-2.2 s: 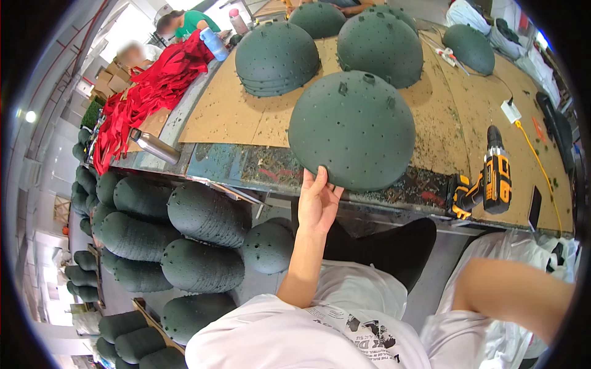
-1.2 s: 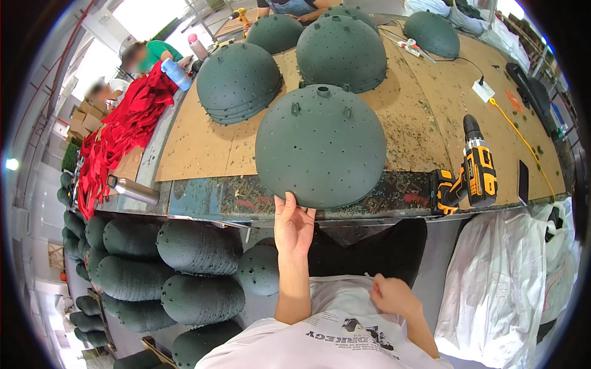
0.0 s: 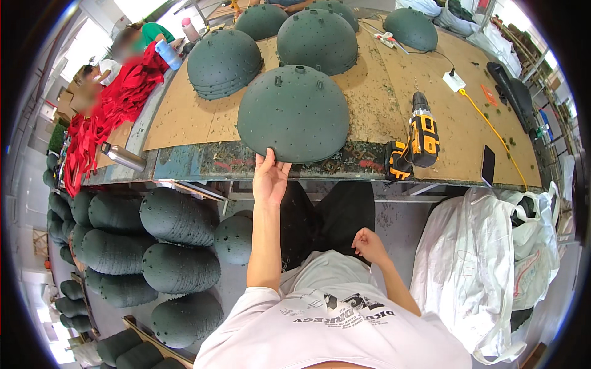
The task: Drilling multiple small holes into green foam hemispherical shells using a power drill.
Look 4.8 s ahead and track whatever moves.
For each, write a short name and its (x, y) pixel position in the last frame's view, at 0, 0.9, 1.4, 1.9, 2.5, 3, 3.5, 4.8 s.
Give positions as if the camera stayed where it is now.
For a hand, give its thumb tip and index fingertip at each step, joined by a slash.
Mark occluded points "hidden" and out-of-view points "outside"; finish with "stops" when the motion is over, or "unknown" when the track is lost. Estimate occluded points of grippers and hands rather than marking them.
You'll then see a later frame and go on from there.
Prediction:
green perforated hemispherical shell: (294, 114) (295, 110) (291, 110) (293, 113) (295, 114) (297, 114) (295, 115) (277, 121)
yellow and black cordless drill: (420, 137) (420, 137) (420, 137) (424, 132) (336, 229) (315, 195) (321, 228) (347, 230)
left hand: (268, 149)/(266, 140) (260, 146)/(261, 134) (258, 145)/(259, 134) (259, 148)/(262, 139) (258, 152)/(272, 141) (270, 153)/(276, 146) (262, 152)/(270, 143) (239, 155)/(239, 146)
right hand: (355, 241)/(356, 240) (364, 260)/(364, 262) (412, 207)/(427, 197) (406, 135)/(407, 130) (317, 247)/(320, 228) (305, 212)/(311, 196) (309, 238)/(315, 223) (332, 241)/(336, 237)

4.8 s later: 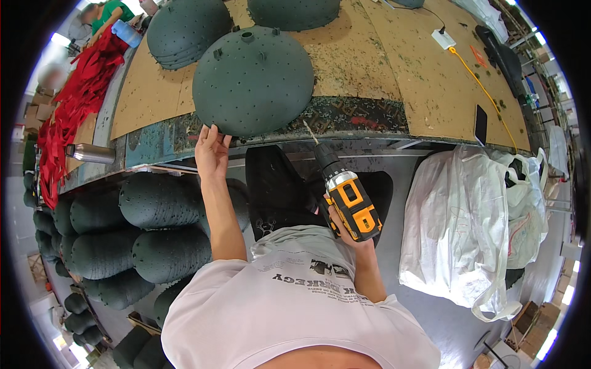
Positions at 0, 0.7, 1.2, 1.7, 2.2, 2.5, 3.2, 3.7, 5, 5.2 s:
yellow and black cordless drill: (348, 198) (324, 194) (320, 191) (317, 191) (307, 194) (298, 175) (317, 199) (333, 197) (355, 208) (356, 209)
left hand: (214, 125)/(213, 115) (207, 80)/(200, 69) (250, 33)/(246, 30) (245, 37)/(247, 33) (245, 38)/(247, 33) (247, 39)/(248, 35) (249, 38)/(250, 35) (239, 34)/(237, 28) (268, 133)/(273, 132) (252, 133)/(258, 133)
right hand: (329, 208)/(333, 204) (311, 206)/(314, 197) (307, 206)/(308, 193) (306, 198)/(321, 174) (298, 200)/(314, 174) (290, 185)/(307, 157) (309, 206)/(324, 183) (320, 206)/(336, 183) (337, 215)/(354, 196) (338, 214)/(355, 195)

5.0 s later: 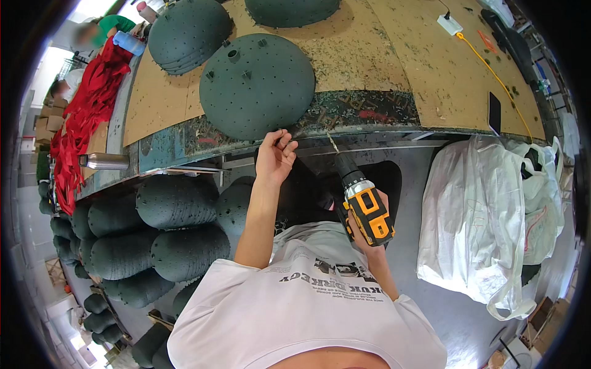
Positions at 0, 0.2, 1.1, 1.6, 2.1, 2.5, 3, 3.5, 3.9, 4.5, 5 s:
green perforated hemispherical shell: (257, 87) (257, 87) (265, 84) (268, 85) (267, 88) (266, 87) (263, 86) (258, 85) (252, 81) (238, 73) (271, 83)
yellow and black cordless drill: (367, 206) (367, 207) (330, 172) (325, 165) (321, 161) (297, 137) (386, 151) (410, 100) (407, 101) (408, 103) (411, 108)
left hand: (277, 131)/(283, 130) (261, 133)/(267, 133) (251, 34)/(249, 32) (254, 34)/(255, 30) (248, 36)/(247, 33) (247, 34)/(246, 31) (242, 34)/(244, 30) (249, 149)/(260, 140) (248, 142)/(256, 135) (229, 126)/(214, 114) (228, 134)/(227, 121)
right hand: (350, 212)/(366, 193) (350, 211)/(367, 191) (315, 187)/(330, 154) (311, 181)/(323, 148) (312, 181)/(321, 132) (298, 158)/(304, 114) (360, 164)/(378, 127) (388, 105)/(404, 92) (386, 107)/(404, 95) (388, 107)/(397, 98) (390, 108)/(392, 99)

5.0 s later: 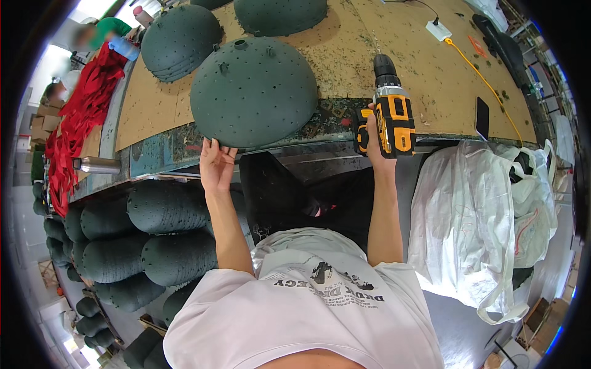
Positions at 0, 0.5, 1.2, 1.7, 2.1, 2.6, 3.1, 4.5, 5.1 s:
green perforated hemispherical shell: (254, 92) (249, 95) (266, 103) (262, 107) (270, 106) (267, 106) (265, 106) (262, 107) (261, 99)
yellow and black cordless drill: (392, 114) (394, 111) (394, 104) (353, 212) (323, 223) (319, 217) (315, 220) (349, 227) (358, 223)
left hand: (213, 142)/(212, 130) (206, 143)/(208, 131) (248, 157)/(252, 164) (237, 51)/(235, 42) (273, 51)/(270, 46) (273, 51)/(271, 48) (273, 53)/(272, 49) (218, 163)/(221, 161) (256, 140)/(260, 123)
right hand: (370, 115)/(373, 106) (371, 113)/(374, 104) (370, 110)/(380, 100) (335, 220)/(359, 191) (310, 234)/(331, 197) (307, 227)/(327, 195) (303, 229)/(325, 194) (337, 234)/(356, 211) (343, 229)/(361, 208)

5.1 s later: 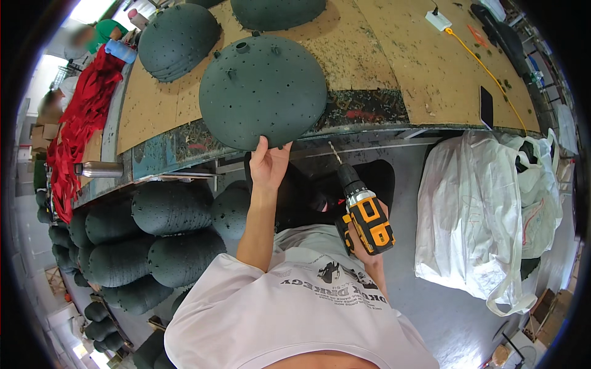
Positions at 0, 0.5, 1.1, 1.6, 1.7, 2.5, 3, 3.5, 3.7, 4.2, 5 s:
green perforated hemispherical shell: (263, 93) (255, 85) (282, 78) (270, 83) (269, 85) (269, 92) (274, 94) (271, 93) (274, 95) (272, 88) (284, 83)
yellow and black cordless drill: (368, 216) (371, 209) (367, 216) (359, 219) (356, 218) (324, 204) (309, 193) (314, 207) (334, 229) (374, 223) (372, 229)
left hand: (259, 135)/(263, 117) (237, 125)/(242, 106) (214, 115)/(234, 97) (210, 106)/(220, 103) (210, 111)/(211, 110) (273, 54)/(263, 39) (284, 69)/(276, 48) (283, 70)/(274, 50) (264, 78)/(254, 64) (271, 144)/(275, 137) (230, 122)/(237, 103)
right hand: (352, 223)/(369, 201) (356, 215)/(370, 195) (354, 219)/(372, 197) (344, 221)/(364, 199) (341, 220)/(360, 197) (313, 212)/(331, 181) (300, 204)/(322, 174) (304, 220)/(326, 189) (321, 233)/(345, 206) (358, 226)/(376, 209) (354, 228)/(375, 213)

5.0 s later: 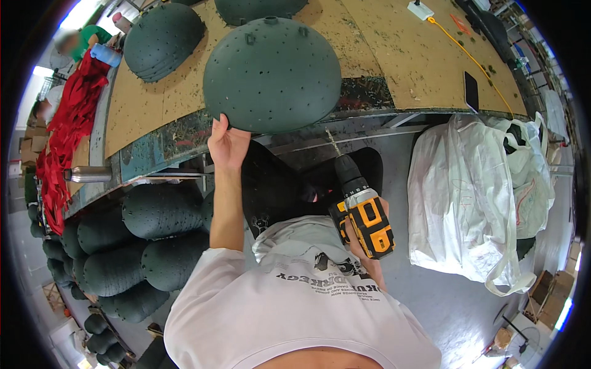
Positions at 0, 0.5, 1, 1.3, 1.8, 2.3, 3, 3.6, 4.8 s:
yellow and black cordless drill: (366, 215) (355, 209) (337, 200) (334, 199) (326, 202) (311, 174) (359, 205) (361, 203) (357, 208)
left hand: (219, 114)/(226, 95) (215, 122)/(196, 119) (285, 51)/(269, 31) (290, 54)/(273, 32) (285, 49)/(269, 35) (285, 51)/(273, 36) (228, 137)/(227, 142) (239, 114)/(249, 94) (214, 104)/(232, 91)
right hand: (347, 215)/(367, 198) (337, 212)/(355, 192) (321, 206)/(339, 181) (319, 206)/(337, 178) (312, 211)/(333, 175) (301, 191)/(323, 154) (341, 215)/(365, 183) (343, 216)/(359, 187) (342, 211)/(359, 184)

